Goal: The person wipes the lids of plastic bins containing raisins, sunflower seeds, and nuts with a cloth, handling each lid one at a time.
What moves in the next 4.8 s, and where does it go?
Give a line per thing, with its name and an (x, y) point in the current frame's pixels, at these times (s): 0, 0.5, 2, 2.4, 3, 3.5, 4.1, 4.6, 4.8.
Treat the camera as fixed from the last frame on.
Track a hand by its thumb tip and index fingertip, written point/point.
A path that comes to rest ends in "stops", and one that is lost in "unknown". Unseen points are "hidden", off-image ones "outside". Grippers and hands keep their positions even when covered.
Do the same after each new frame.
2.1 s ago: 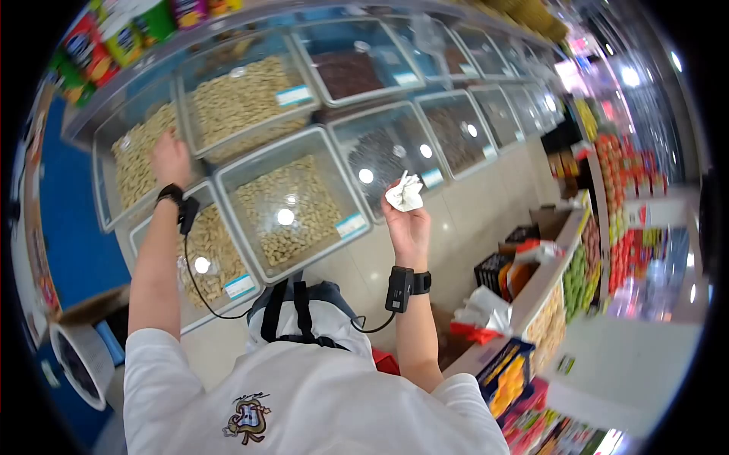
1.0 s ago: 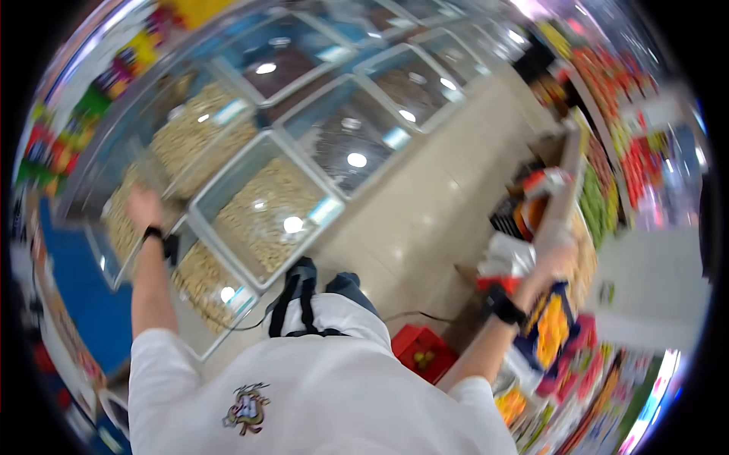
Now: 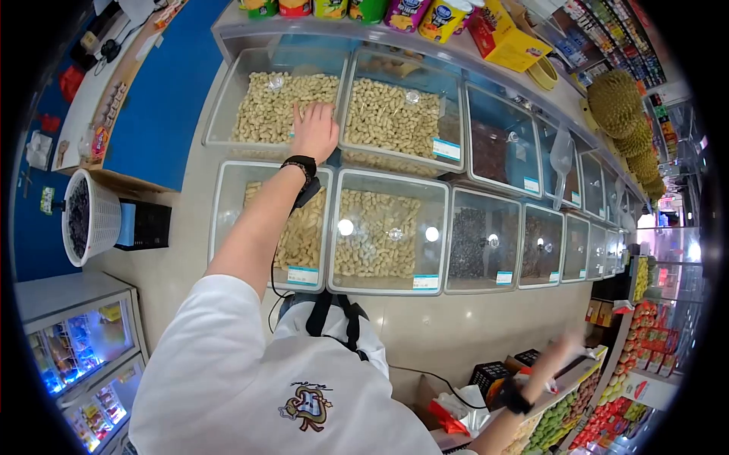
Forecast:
white paper tissue: (511, 304) (418, 112) (536, 374) (545, 372) (535, 363) (523, 329) (496, 253) (574, 201) (543, 170)
left hand: (329, 121)/(330, 109) (329, 121)/(330, 107) (387, 170)/(391, 161) (525, 355)/(532, 342) (534, 361)/(538, 349) (509, 319)/(514, 328) (497, 280)/(508, 252) (510, 206)/(521, 198) (495, 149)/(491, 134)
right hand: (557, 344)/(568, 333) (397, 119)/(388, 95) (546, 381)/(549, 369) (565, 375)/(566, 357) (537, 371)/(545, 355) (546, 325)/(550, 311) (496, 269)/(493, 248) (581, 200)/(576, 194) (539, 177)/(542, 165)

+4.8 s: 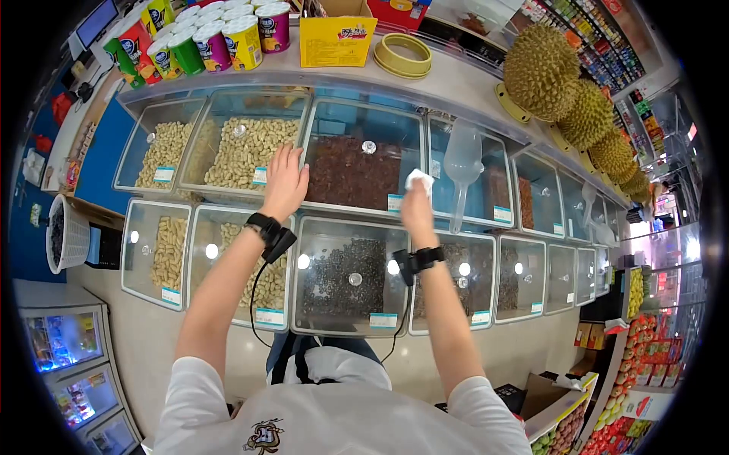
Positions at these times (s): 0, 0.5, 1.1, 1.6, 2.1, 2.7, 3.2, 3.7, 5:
white paper tissue: (419, 182) (387, 172) (409, 163) (403, 148) (339, 169) (407, 127) (382, 151) (357, 150) (373, 129)
right hand: (411, 193)/(419, 176) (372, 189)/(382, 170) (417, 171)/(410, 159) (395, 161)/(396, 147) (333, 187)/(330, 169) (404, 140)/(399, 126) (373, 170)/(373, 154) (352, 167)/(351, 151) (348, 139)/(356, 133)

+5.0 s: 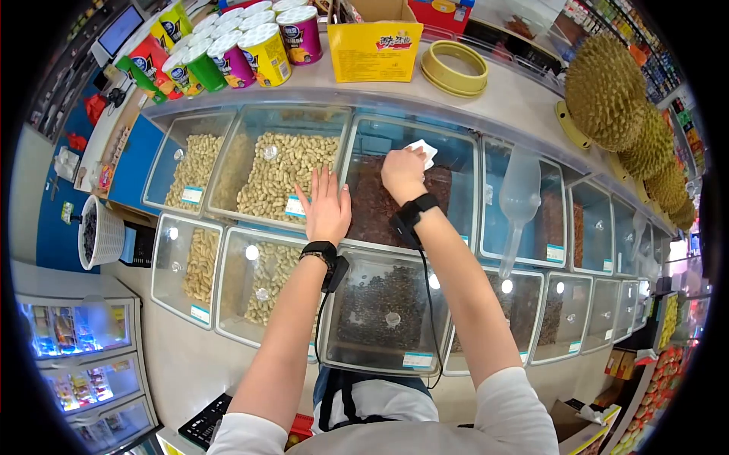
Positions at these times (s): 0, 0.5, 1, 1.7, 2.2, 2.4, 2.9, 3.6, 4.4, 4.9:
white paper tissue: (421, 154) (380, 184) (468, 145) (363, 154) (453, 146) (395, 128) (365, 124) (362, 175) (362, 199) (363, 154)
right hand: (393, 165)/(402, 158) (374, 209)/(373, 185) (470, 154)/(465, 144) (355, 176)/(354, 168) (435, 160)/(444, 148) (382, 147)/(385, 132) (362, 142)/(356, 131) (356, 202)/(354, 185) (362, 233)/(354, 210) (367, 177)/(358, 160)

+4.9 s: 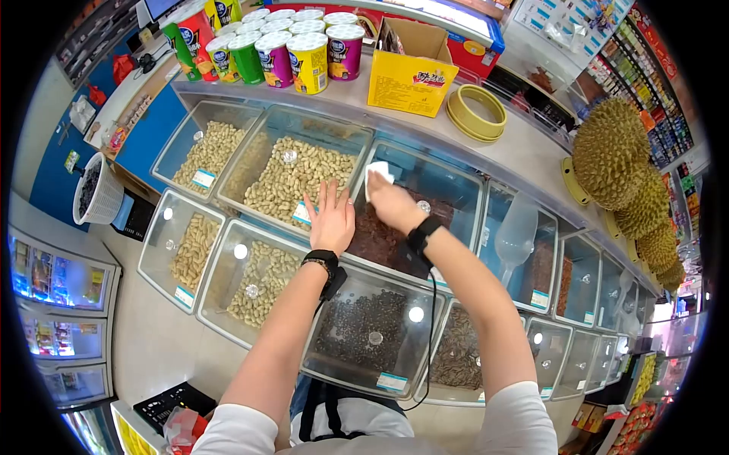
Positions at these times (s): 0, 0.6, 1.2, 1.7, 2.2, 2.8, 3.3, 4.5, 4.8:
white paper tissue: (378, 176) (373, 208) (404, 155) (416, 163) (396, 171) (420, 167) (423, 192) (450, 166) (445, 195)
right hand: (378, 199)/(372, 181) (374, 237)/(371, 212) (402, 174)/(400, 157) (426, 180)/(417, 165) (386, 190)/(386, 175) (424, 184)/(413, 173) (435, 210)/(419, 196) (455, 174)/(447, 167) (446, 217)/(441, 199)

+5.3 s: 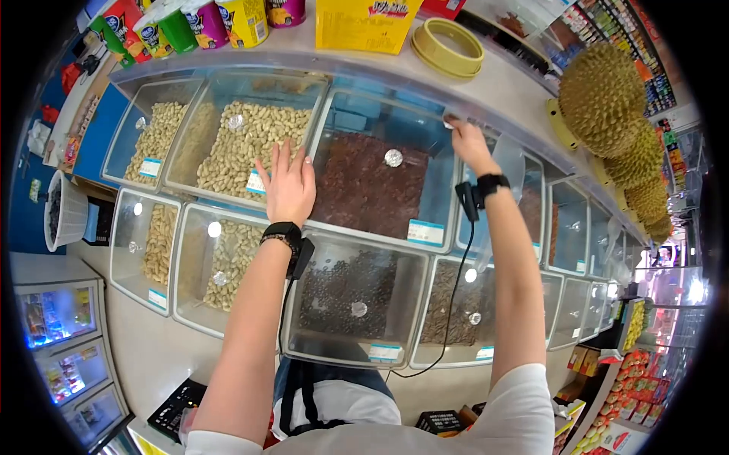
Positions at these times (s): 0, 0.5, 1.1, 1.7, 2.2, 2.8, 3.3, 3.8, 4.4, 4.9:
white paper tissue: (451, 119) (417, 186) (450, 141) (446, 132) (407, 184) (402, 200) (343, 171) (326, 197) (411, 216) (356, 205)
right hand: (456, 129)/(446, 119) (414, 213)/(408, 190) (444, 159)/(440, 146) (447, 146)/(436, 136) (411, 207)/(399, 194) (384, 227)/(394, 200) (332, 198)/(331, 183) (328, 236)/(311, 219) (397, 242)/(400, 222) (329, 233)/(338, 205)

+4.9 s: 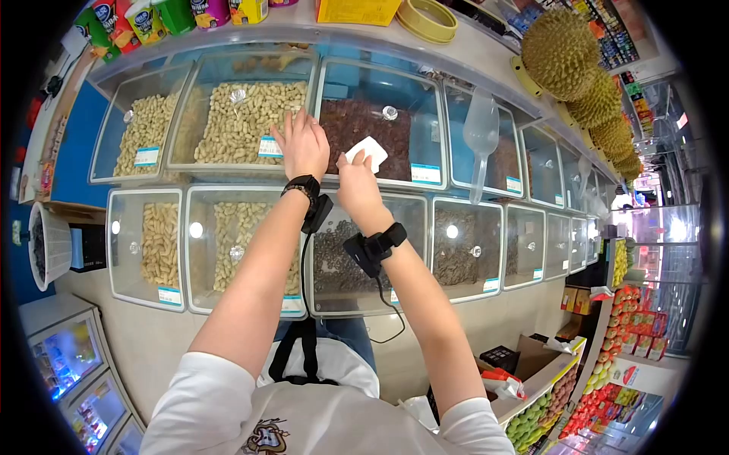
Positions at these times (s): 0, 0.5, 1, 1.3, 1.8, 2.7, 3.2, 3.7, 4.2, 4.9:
white paper tissue: (367, 154) (361, 156) (360, 154) (349, 155) (488, 232) (532, 381) (552, 392) (529, 314) (392, 146) (365, 148)
right hand: (345, 182)/(350, 157) (356, 176)/(351, 163) (355, 169)/(356, 162) (353, 154)/(356, 146) (491, 235)/(494, 225) (517, 391)/(526, 382) (543, 404)/(555, 397) (527, 320)/(523, 317) (399, 152)/(397, 143) (339, 172)/(352, 150)

